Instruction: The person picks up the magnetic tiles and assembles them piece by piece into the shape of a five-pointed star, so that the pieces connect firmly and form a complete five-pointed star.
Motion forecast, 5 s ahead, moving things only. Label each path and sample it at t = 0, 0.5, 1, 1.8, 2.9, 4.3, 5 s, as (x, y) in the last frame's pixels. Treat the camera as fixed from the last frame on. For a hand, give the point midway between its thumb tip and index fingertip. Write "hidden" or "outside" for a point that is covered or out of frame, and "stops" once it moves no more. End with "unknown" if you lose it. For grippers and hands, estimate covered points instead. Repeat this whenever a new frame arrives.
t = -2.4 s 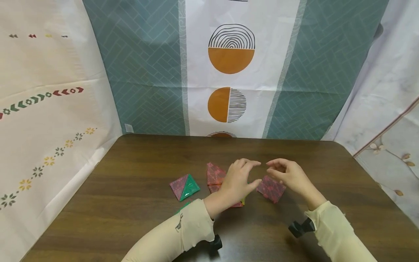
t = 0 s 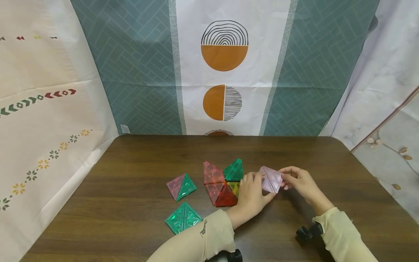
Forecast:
pink two-triangle magnetic tile: (271, 179) (275, 177) (270, 180) (252, 189) (250, 192) (247, 192) (243, 193)
left hand: (269, 185) (263, 176) (256, 180) (244, 196) (243, 199) (240, 198) (226, 199)
right hand: (279, 174) (280, 170) (276, 170) (255, 177) (250, 180) (244, 181) (251, 172)

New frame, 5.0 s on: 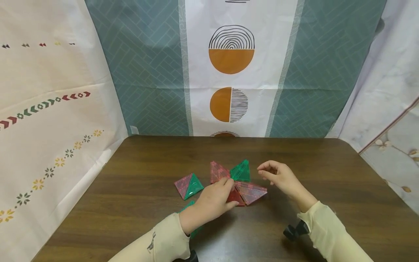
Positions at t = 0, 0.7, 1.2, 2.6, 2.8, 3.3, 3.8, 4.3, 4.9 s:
green two-triangle magnetic tile: (194, 230) (194, 230) (194, 230) (195, 216) (197, 211) (205, 201) (213, 203) (222, 203) (226, 204)
left hand: (233, 198) (203, 207) (191, 217) (193, 220) (194, 217) (192, 200) (200, 200) (213, 208) (220, 210)
right hand: (257, 172) (234, 186) (215, 207) (207, 210) (209, 207) (218, 197) (227, 200) (236, 202) (238, 203)

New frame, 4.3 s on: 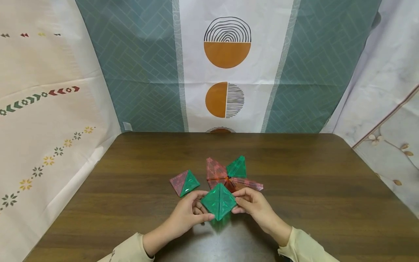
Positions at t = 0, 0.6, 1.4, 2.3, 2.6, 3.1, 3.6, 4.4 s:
green two-triangle magnetic tile: (219, 202) (223, 202) (229, 197) stops
left hand: (210, 205) (216, 207) (225, 200) (227, 202) (225, 201) (212, 189) (189, 179) (178, 184)
right hand: (232, 199) (235, 200) (238, 199) (237, 200) (237, 200) (239, 192) (219, 173) (193, 169)

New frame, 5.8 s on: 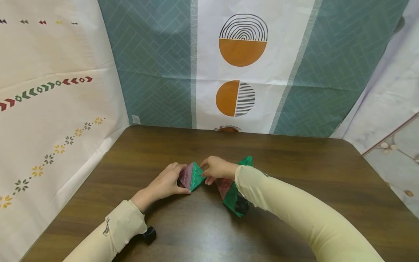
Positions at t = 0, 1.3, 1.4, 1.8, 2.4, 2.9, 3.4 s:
pink and green magnetic tile: (192, 177) (201, 173) (204, 174) (211, 182) (217, 187) stops
left hand: (187, 180) (190, 176) (192, 179) (200, 189) (207, 194) stops
right hand: (198, 171) (198, 159) (199, 160) (200, 170) (203, 177) (203, 181) (204, 182)

